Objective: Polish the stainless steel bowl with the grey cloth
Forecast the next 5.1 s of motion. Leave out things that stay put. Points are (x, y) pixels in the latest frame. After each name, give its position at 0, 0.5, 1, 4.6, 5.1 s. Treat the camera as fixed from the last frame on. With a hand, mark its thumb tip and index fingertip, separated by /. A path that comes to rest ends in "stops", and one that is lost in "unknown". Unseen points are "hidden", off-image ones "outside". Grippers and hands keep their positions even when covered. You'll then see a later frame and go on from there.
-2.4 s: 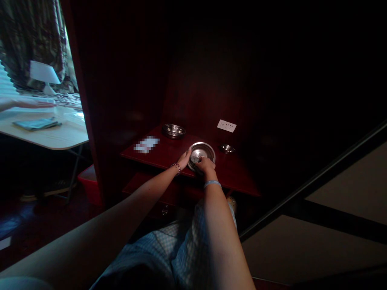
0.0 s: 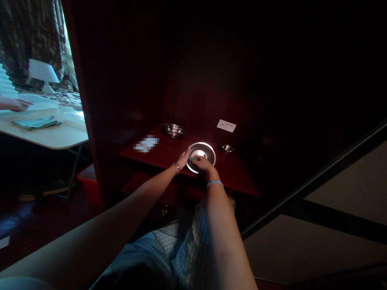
large stainless steel bowl: (200, 158) (201, 158) (202, 158) (196, 149) (196, 149)
grey cloth: (198, 167) (201, 164) (200, 155) (209, 161) (208, 159)
right hand: (193, 161)/(190, 161) (202, 159)/(203, 159) (204, 155)/(202, 151) (213, 147)/(208, 149) unknown

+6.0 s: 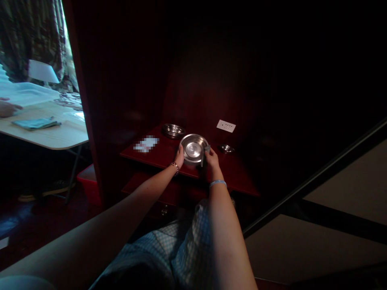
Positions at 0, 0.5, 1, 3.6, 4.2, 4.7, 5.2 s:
large stainless steel bowl: (193, 149) (196, 149) (203, 148) (202, 152) (203, 154) (198, 156) (195, 156)
grey cloth: (205, 156) (207, 156) (215, 151) (213, 159) (214, 159) (212, 156) (209, 152)
left hand: (180, 144)/(183, 143) (184, 144)/(187, 144) (194, 150)/(191, 143) (192, 146)/(203, 159) (191, 148)/(194, 151) (187, 147)/(190, 148) (183, 147)/(187, 148)
right hand: (205, 151)/(205, 147) (206, 152)/(204, 151) (213, 152)/(211, 151) (220, 148)/(212, 150) (220, 150)/(213, 152) unknown

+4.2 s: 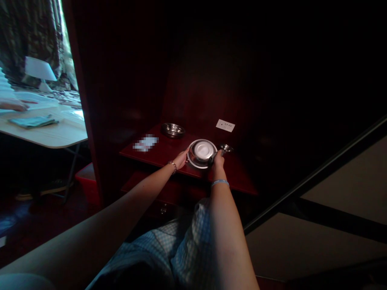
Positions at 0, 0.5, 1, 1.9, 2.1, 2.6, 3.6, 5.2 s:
large stainless steel bowl: (202, 153) (197, 155) (195, 155) stops
grey cloth: (213, 159) (211, 155) (208, 151) (201, 151) (198, 149) (191, 149) (191, 151) (205, 150)
left hand: (190, 147)/(194, 151) (186, 147)/(189, 148) stops

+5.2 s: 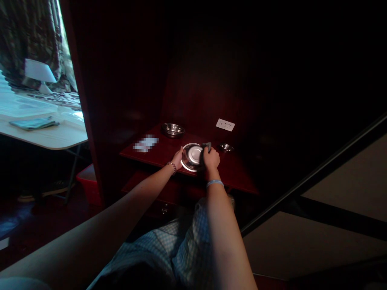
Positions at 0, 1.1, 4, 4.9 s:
large stainless steel bowl: (193, 157) (193, 158) (201, 151) (196, 153)
grey cloth: (206, 150) (196, 148) (213, 157) (211, 156)
right hand: (208, 147)/(207, 150) (196, 148)/(195, 143) (215, 148)/(211, 150) unknown

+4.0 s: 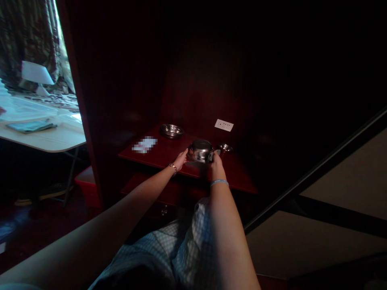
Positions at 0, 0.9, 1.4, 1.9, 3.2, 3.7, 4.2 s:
large stainless steel bowl: (200, 151) (195, 154) (194, 156) (194, 158) (194, 158) (193, 157) (191, 159)
grey cloth: (212, 157) (210, 156) (209, 155) hidden (215, 155) (214, 152) (200, 156)

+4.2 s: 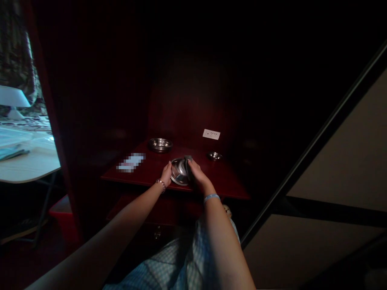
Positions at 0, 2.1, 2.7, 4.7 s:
large stainless steel bowl: (181, 171) hidden (182, 163) (185, 161)
grey cloth: (189, 167) (182, 165) (183, 160) (199, 163)
right hand: (188, 159)/(185, 157) (170, 178)/(175, 160) (188, 166)/(184, 154) (206, 154)/(196, 151)

